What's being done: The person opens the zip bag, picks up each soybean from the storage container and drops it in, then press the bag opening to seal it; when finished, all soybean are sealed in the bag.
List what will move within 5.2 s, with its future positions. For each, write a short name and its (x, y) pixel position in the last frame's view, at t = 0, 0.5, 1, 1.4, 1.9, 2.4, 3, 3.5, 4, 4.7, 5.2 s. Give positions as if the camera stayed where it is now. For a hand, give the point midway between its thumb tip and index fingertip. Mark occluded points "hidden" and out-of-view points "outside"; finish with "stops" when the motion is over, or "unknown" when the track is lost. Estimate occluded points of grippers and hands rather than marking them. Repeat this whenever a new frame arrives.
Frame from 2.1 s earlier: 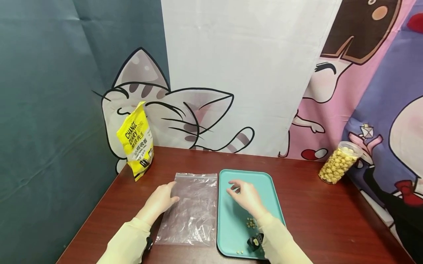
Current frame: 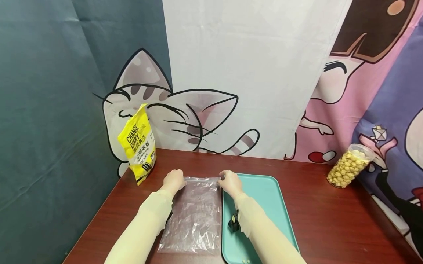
clear plastic zip bag: (196, 213) (196, 214) (196, 216) (192, 215) (188, 218) (190, 222) (192, 225) (193, 227) (192, 226) (191, 224) (192, 222)
left hand: (183, 181) (182, 179) (180, 177) (181, 179) (182, 179) (192, 182) (200, 186) (204, 188) (205, 183) (215, 203) (214, 203)
right hand: (218, 180) (217, 180) (216, 184) (216, 183) (216, 185) (214, 190) (215, 200) (216, 205) (217, 206) (217, 205) (216, 209)

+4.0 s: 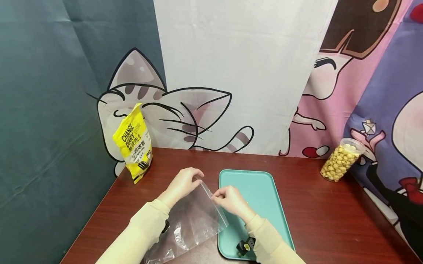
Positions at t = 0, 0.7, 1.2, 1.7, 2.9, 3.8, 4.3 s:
clear plastic zip bag: (188, 222) (187, 219) (188, 218) (188, 216) (188, 211) (187, 214) (188, 215)
left hand: (201, 180) (210, 199) (209, 199) (209, 198) (209, 203) (202, 202) (197, 201)
right hand: (212, 201) (212, 201) (211, 204) (211, 202) (211, 205) (216, 206) (219, 206)

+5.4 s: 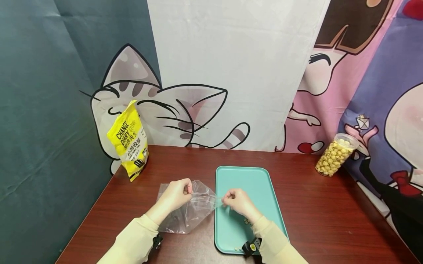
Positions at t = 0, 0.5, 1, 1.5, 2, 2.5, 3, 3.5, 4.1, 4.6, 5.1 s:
left hand: (188, 195) (191, 192) (189, 194) (198, 195) (204, 199) (196, 192) (196, 194) stops
right hand: (223, 202) (222, 203) (224, 204) (218, 203) (217, 202) (217, 203) (215, 205) (221, 203) (248, 208) stops

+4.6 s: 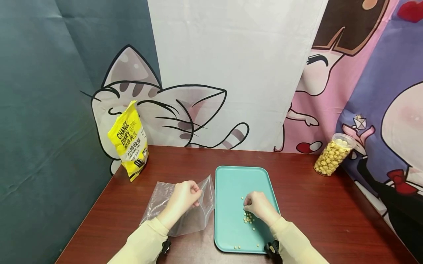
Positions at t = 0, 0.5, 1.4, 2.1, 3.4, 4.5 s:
soybean: hidden (247, 209) (218, 197) (207, 203) hidden hidden
right hand: (245, 210) (247, 210) (217, 200) (207, 204) (236, 212) (245, 218)

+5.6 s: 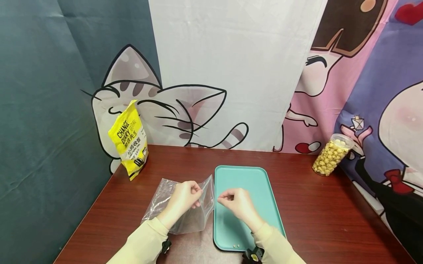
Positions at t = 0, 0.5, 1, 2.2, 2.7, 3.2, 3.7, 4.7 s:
soybean: (219, 199) (206, 201) (205, 202) hidden hidden hidden hidden hidden
soybean: hidden hidden hidden hidden (247, 213) (246, 213) (244, 210) (212, 201)
right hand: (218, 201) (206, 204) (205, 204) (235, 212) (246, 217) (247, 218) (244, 213) (212, 204)

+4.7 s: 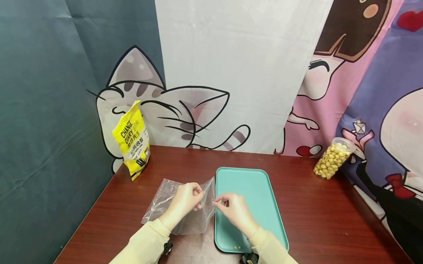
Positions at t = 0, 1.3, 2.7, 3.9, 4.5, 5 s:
soybean: hidden hidden (252, 218) (228, 202) (209, 199) (208, 200)
right hand: (214, 205) (222, 206) (253, 222) (228, 206) (208, 201) (207, 202)

